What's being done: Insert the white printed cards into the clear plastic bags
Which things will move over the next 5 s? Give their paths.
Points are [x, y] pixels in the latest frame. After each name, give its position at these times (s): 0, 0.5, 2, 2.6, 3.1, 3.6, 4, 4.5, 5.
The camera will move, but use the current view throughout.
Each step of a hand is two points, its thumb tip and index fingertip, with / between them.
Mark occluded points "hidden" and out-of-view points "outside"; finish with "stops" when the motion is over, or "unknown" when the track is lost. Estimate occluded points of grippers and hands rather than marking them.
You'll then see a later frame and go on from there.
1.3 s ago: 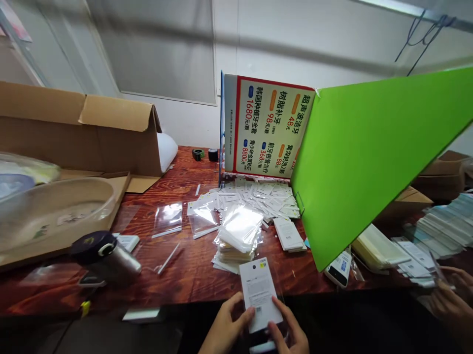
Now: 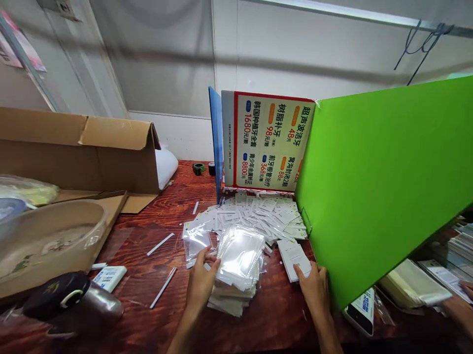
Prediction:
white printed card: [294, 259] [296, 257] outside outside [273, 330] [292, 247] hidden hidden hidden
clear plastic bag: [239, 257] [238, 258] outside outside [274, 337] [290, 256] hidden hidden hidden
white printed card: hidden hidden [297, 261] [297, 261] [297, 261] [297, 261] [297, 261] [297, 261] [258, 336]
clear plastic bag: hidden hidden [240, 255] [240, 255] [240, 255] [240, 255] [240, 255] [238, 256] [240, 276]
left hand: [218, 257]/[213, 246] [223, 279]/[218, 285] [255, 338]/[255, 337] outside/[264, 344] outside/[275, 347] unknown
right hand: [297, 262]/[306, 253] [299, 260]/[310, 257] outside outside outside/[284, 326] [296, 268]/[301, 253] [294, 263]/[305, 268] [306, 265]/[314, 269] [280, 330]/[275, 325]

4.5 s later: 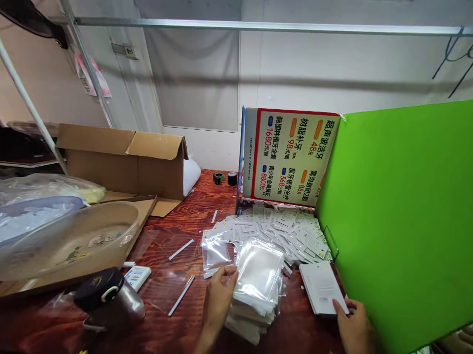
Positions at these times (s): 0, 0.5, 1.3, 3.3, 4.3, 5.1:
white printed card: [323, 287] outside outside hidden hidden hidden
clear plastic bag: [257, 272] [261, 295] outside hidden hidden hidden
white printed card: hidden [325, 290] [325, 290] [320, 283] outside outside
clear plastic bag: hidden hidden [268, 288] hidden [261, 302] outside
left hand: [239, 271]/[238, 272] [261, 298]/[257, 298] outside/[291, 353] unknown
right hand: [335, 294]/[345, 301] outside outside [324, 296]/[337, 297] outside outside

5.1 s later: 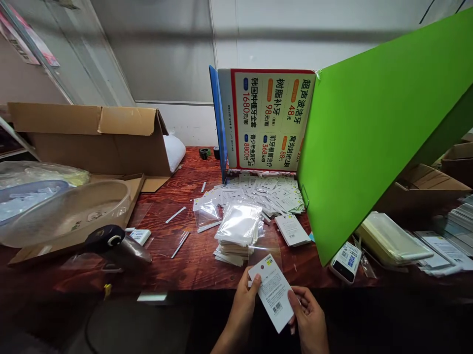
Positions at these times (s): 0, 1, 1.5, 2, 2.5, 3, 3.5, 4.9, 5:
white printed card: [274, 292] [269, 272] [263, 273] [263, 265] [265, 275] hidden hidden hidden hidden
clear plastic bag: [272, 290] [267, 271] [262, 274] [263, 267] [266, 280] hidden hidden hidden hidden
white printed card: [292, 229] [292, 229] [292, 229] [292, 229] [292, 229] [292, 229] [292, 229] [246, 277] [252, 270]
clear plastic bag: [239, 223] [239, 223] [239, 223] [239, 223] [239, 223] [239, 223] [239, 224] [234, 236] [238, 230]
left hand: [263, 272]/[263, 272] [246, 258]/[255, 250] [251, 254]/[252, 265] [255, 259]/[258, 253] [260, 285]/[267, 271] [222, 238]/[228, 236] [224, 225]/[221, 222] [231, 240]/[235, 237] [235, 244]/[238, 240]
right hand: [289, 292]/[286, 293] [285, 275]/[288, 279] unknown

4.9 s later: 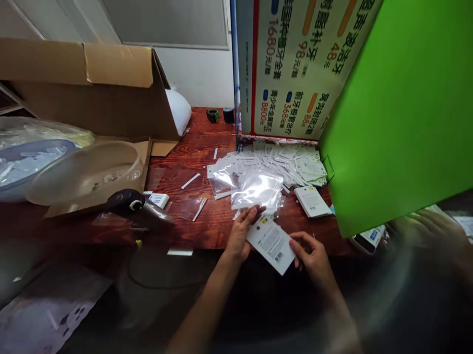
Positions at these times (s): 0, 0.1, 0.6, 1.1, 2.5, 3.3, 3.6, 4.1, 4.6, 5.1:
white printed card: [272, 243] [277, 237] [288, 241] [295, 237] hidden hidden hidden hidden hidden hidden
clear plastic bag: [257, 204] [261, 198] [285, 240] [293, 239] hidden hidden hidden hidden hidden hidden
white printed card: [312, 201] [312, 201] [312, 201] [312, 201] [312, 200] [282, 227] [276, 216] [278, 216] hidden hidden
clear plastic bag: hidden hidden [264, 190] [264, 190] [250, 186] [261, 193] [275, 216] [278, 222] hidden hidden
white printed card: hidden hidden hidden hidden hidden [328, 197] [328, 197] [328, 197] [328, 197] [318, 199]
left hand: [257, 208]/[259, 205] [262, 212]/[261, 208] [276, 222]/[277, 222] [296, 240]/[297, 239] [240, 189]/[235, 190] [266, 204]/[256, 202] [276, 211]/[268, 206] [287, 232]/[280, 217] [257, 197]/[255, 194] [242, 194]/[234, 191]
right hand: [289, 239]/[287, 240] [293, 239]/[292, 239] [305, 248]/[303, 248] [306, 258]/[306, 237] [319, 205]/[326, 206] [301, 226]/[297, 225] [292, 229]/[295, 220] [291, 234]/[291, 218] [314, 191]/[320, 186] [315, 211]/[322, 208]

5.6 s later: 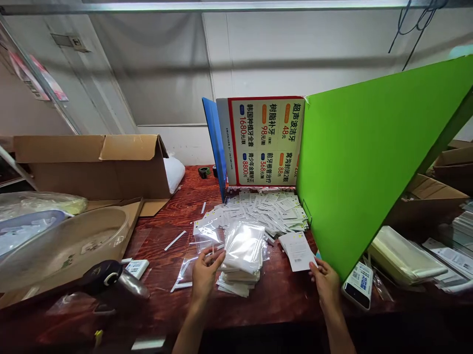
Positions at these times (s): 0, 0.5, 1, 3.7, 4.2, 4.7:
white printed card: [298, 251] [262, 298] [253, 309] [244, 283] [247, 288] [246, 311]
clear plastic bag: [233, 244] [241, 250] [241, 256] [246, 283] [247, 289] [246, 313]
left hand: [225, 251]/[216, 248] [230, 251]/[224, 247] [234, 261]/[227, 260] [232, 265]/[238, 270] [236, 283]/[244, 294] [235, 290]/[241, 291]
right hand: [309, 259]/[311, 260] [280, 294]/[281, 306] [271, 299]/[275, 312] unknown

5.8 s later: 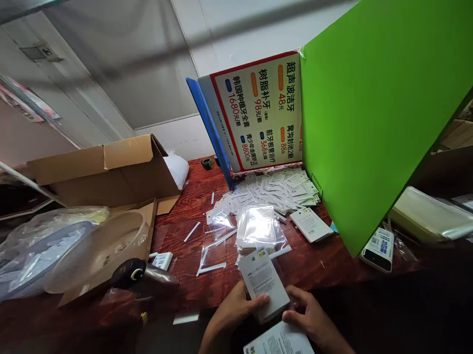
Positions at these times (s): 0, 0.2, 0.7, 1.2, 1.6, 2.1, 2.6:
white printed card: [310, 223] [310, 223] [305, 228] [303, 290] [292, 298] [288, 286] [288, 283]
clear plastic bag: [260, 231] [260, 231] [258, 235] [261, 236] [259, 245] [270, 276] [285, 285]
left hand: [269, 299]/[268, 283] [261, 288]/[261, 278] [251, 245]/[255, 264] [264, 251]/[270, 258] [261, 260]/[268, 266] [259, 269]/[270, 278] [284, 296]/[290, 299]
right hand: [282, 312]/[277, 307] [281, 288]/[281, 298] [307, 234]/[311, 226] [315, 293]/[306, 288] [303, 287]/[295, 287] [301, 277]/[298, 280] [301, 277]/[298, 280]

